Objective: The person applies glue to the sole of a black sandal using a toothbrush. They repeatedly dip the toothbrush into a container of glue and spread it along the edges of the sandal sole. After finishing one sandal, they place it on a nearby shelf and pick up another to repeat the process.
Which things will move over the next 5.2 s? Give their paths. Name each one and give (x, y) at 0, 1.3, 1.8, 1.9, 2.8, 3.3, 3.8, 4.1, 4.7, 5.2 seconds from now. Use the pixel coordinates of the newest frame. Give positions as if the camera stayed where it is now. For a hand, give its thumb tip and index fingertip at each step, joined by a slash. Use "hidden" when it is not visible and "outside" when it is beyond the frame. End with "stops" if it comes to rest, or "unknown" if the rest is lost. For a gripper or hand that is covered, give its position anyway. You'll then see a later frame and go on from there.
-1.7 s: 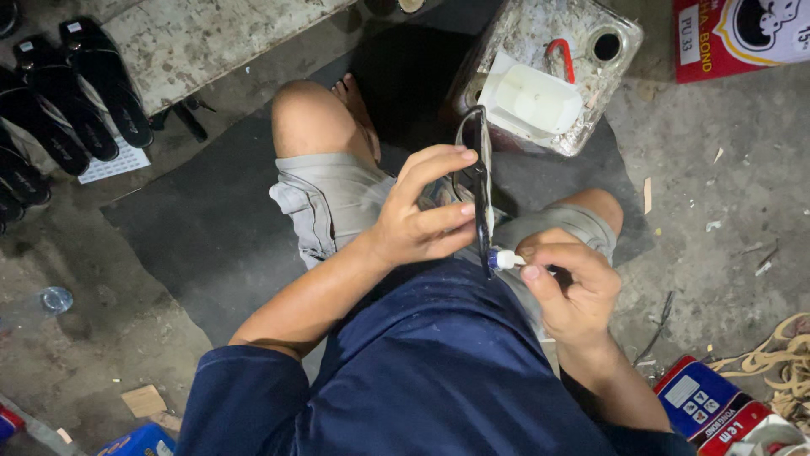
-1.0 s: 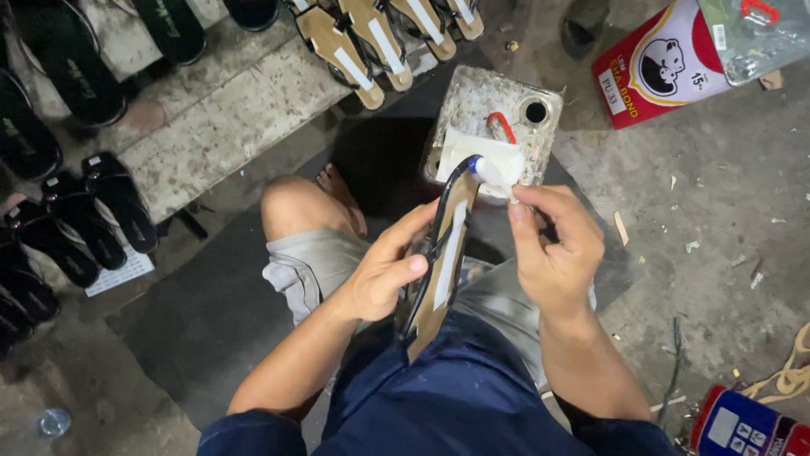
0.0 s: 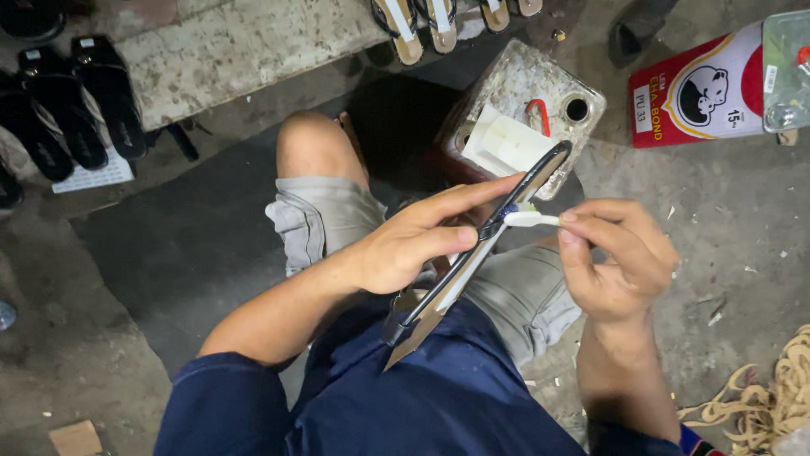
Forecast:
white and blue toothbrush: (554, 222) (538, 218) (544, 206) (546, 201) (544, 214) (523, 240) (529, 136) (556, 173) (519, 214) (493, 256)
black sandal with tan sole: (475, 257) (475, 249) (483, 240) (484, 240) (483, 245) (485, 235) (421, 230) (431, 221) (476, 225) (480, 197)
left hand: (468, 241)/(507, 180) (458, 204)/(486, 150) (464, 200)/(479, 196) (463, 201)/(481, 201) (466, 207)/(482, 209) (465, 201)/(476, 201) (422, 178)/(462, 189) (417, 171)/(449, 165) (467, 202)/(483, 164) (456, 189)/(462, 146)
right hand: (567, 223)/(574, 218) (558, 218)/(560, 212) (561, 211)/(565, 204) (565, 209)/(569, 202) (562, 220)/(564, 215) (540, 243)/(544, 238) (549, 144)/(549, 141) (569, 178)/(572, 172) (524, 221)/(532, 211) (499, 259)/(506, 252)

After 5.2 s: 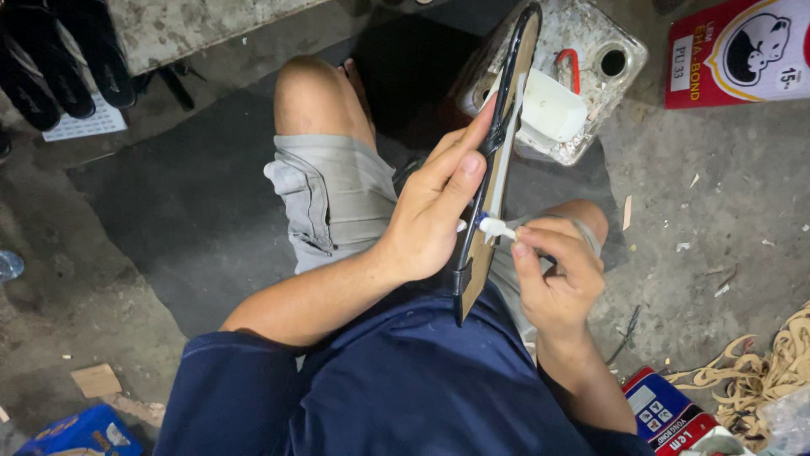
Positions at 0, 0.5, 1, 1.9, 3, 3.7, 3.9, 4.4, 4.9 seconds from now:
white and blue toothbrush: (511, 236) (506, 251) (581, 293) (653, 27) (535, 176) (525, 180) (523, 172) (509, 178) (492, 184)
black sandal with tan sole: (495, 165) (497, 156) (486, 154) (512, 183) outside stops
black sandal with tan sole: (104, 48) (104, 48) (104, 48) (104, 48) (104, 48) (104, 48) (104, 48) (104, 48) (174, 113)
left hand: (479, 162)/(489, 110) (470, 145)/(479, 95) (444, 120)/(461, 78) (484, 122)/(534, 78) outside outside outside (139, 82)/(87, 56) (316, 194)/(319, 170)
right hand: (517, 238)/(526, 232) (511, 250)/(518, 245) (580, 303)/(560, 270) (601, 101)/(606, 111) (503, 197)/(527, 202) (499, 201)/(521, 206) (498, 192)/(520, 197) (482, 199)/(501, 203) (456, 204)/(474, 206)

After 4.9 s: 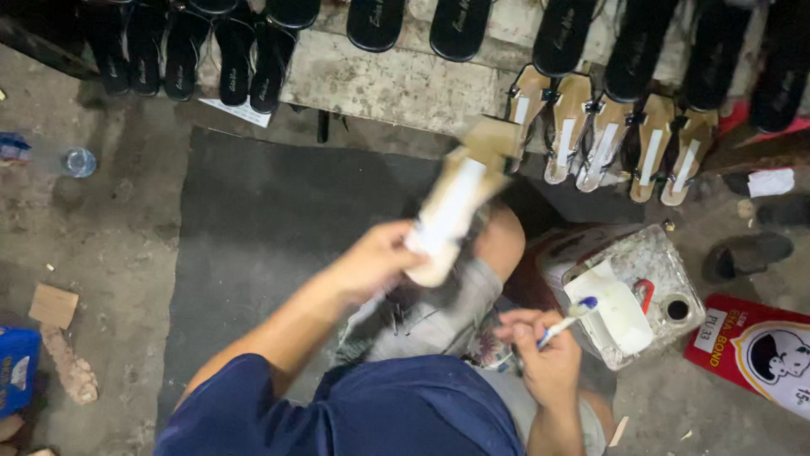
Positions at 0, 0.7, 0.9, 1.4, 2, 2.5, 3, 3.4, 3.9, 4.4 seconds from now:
white and blue toothbrush: (557, 329) (583, 431) (625, 377) (652, 339) (594, 406) (612, 420) (600, 419) (604, 441) (618, 438) (608, 450)
black sandal with tan sole: (458, 203) (580, 403) (611, 378) (617, 355) (673, 391) (669, 392) (684, 409) (691, 418) (693, 424) (701, 443)
left hand: (423, 258)/(431, 241) (552, 348)/(584, 314) (550, 364)/(565, 295) (549, 363)/(565, 305) (565, 389)/(588, 389) (564, 389)/(589, 396) (563, 405)/(588, 408) (564, 408)/(592, 411) (564, 408)/(589, 425) (570, 430)/(610, 419)
right hand: (519, 328)/(533, 337) (543, 440)/(553, 433) (618, 391)/(638, 392) (660, 365)/(663, 356) (591, 418)/(601, 412) (611, 429)/(627, 429) (600, 433)/(614, 429) (606, 449)/(620, 446) (622, 448)/(639, 446) (608, 452)/(620, 453)

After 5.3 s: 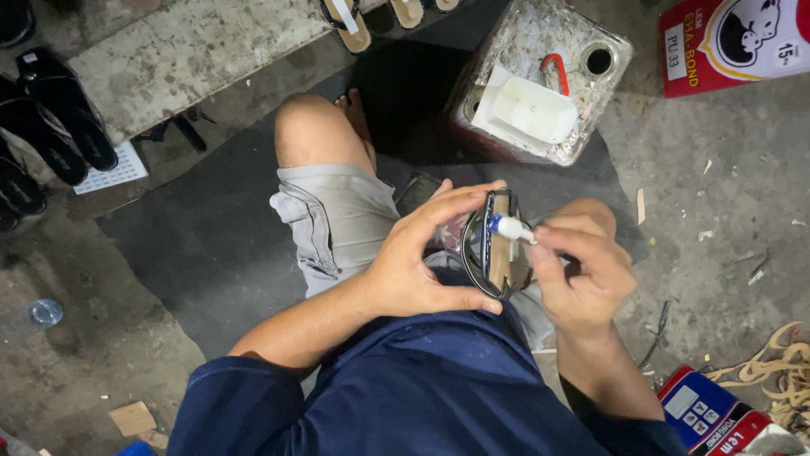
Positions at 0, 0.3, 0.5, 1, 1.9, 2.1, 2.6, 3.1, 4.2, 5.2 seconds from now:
white and blue toothbrush: (529, 237) (526, 256) (529, 255) (535, 265) (530, 275) (539, 288) (538, 282) (529, 242) (572, 134) (533, 197)
black sandal with tan sole: (499, 243) (500, 241) (504, 252) (502, 267) (494, 267) (495, 268) (495, 269) (493, 274) (441, 149) (502, 187)
left hand: (488, 310)/(482, 199) (488, 309)/(479, 183) (488, 314)/(483, 182) (477, 311)/(481, 178) (465, 286)/(475, 169) (466, 287)/(475, 168) (467, 287)/(477, 169) (451, 293)/(481, 168) (398, 152)/(465, 170) (447, 203)/(503, 211)
right hand: (536, 242)/(546, 233) (531, 256)/(543, 249) (534, 257)/(546, 249) (541, 266)/(552, 255) (535, 271)/(545, 264) (545, 283)/(552, 275) (550, 274)/(559, 271) (543, 249)/(550, 240) (573, 151)/(581, 138) (544, 209)/(553, 197)

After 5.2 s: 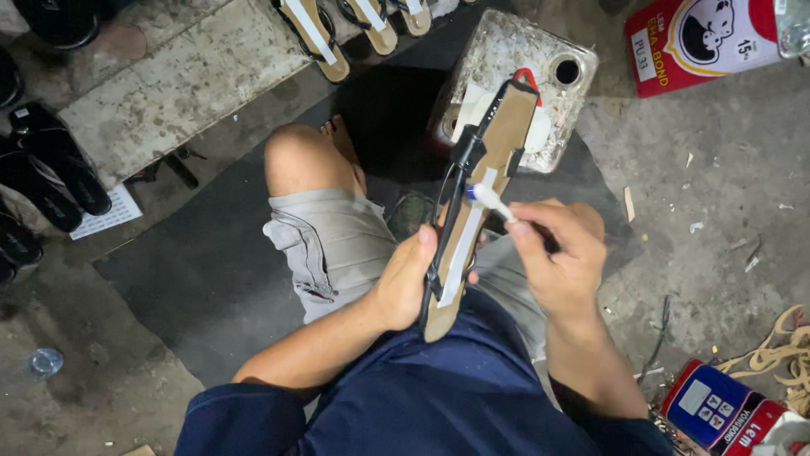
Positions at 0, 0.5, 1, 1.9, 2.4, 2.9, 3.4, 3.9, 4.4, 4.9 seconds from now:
white and blue toothbrush: (506, 213) (498, 228) (487, 258) (478, 283) (488, 283) (485, 274) (476, 291) (538, 279) (595, 205) (520, 125)
black sandal with tan sole: (475, 206) (472, 207) (458, 184) (437, 172) (439, 176) (446, 184) (430, 176) (460, 195) (470, 194) (441, 206)
left hand: (423, 226)/(480, 228) (423, 232)/(463, 195) (414, 225)/(451, 179) (394, 206)/(438, 168) (404, 224)/(438, 162) (406, 222)/(440, 165) (387, 206)/(426, 159) (425, 191)/(440, 171) (469, 219)/(445, 189) (449, 219)/(430, 179)
right hand: (518, 223)/(524, 212) (505, 230)/(511, 226) (493, 258)/(499, 252) (487, 279)/(491, 273) (503, 283)/(504, 273) (496, 274)/(502, 266) (485, 286)/(491, 280) (485, 226)/(514, 228) (525, 210)/(545, 196) (536, 142)/(532, 134)

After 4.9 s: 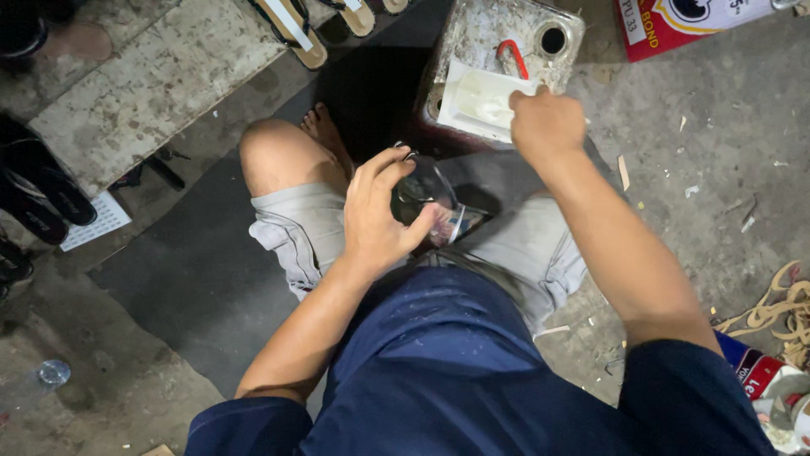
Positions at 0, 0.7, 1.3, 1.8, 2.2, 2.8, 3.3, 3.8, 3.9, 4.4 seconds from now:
white and blue toothbrush: (504, 99) (476, 240) (486, 264) (504, 202) (512, 159) (506, 193) (506, 200) (504, 198) (503, 200) (599, 196)
black sandal with tan sole: (424, 193) (436, 191) (432, 197) (437, 213) (438, 243) (437, 255) (429, 267) (423, 270) (423, 270) (420, 235)
left hand: (433, 206)/(409, 166) (436, 229)/(424, 247) (439, 228)/(418, 224) (425, 231)/(413, 156) (414, 237)/(440, 168) (419, 241)/(445, 174) (419, 241)/(449, 176) (410, 240)/(445, 175) (408, 236)/(444, 173) (390, 192)/(420, 158)
right hand: (522, 115)/(517, 107) (487, 247)/(482, 236) (490, 267)/(495, 258) (513, 217)/(518, 203) (518, 173)/(528, 160) (525, 196)/(531, 190) (520, 196)/(525, 190) (514, 192)/(516, 189) (510, 196)/(512, 193) (603, 207)/(605, 196)

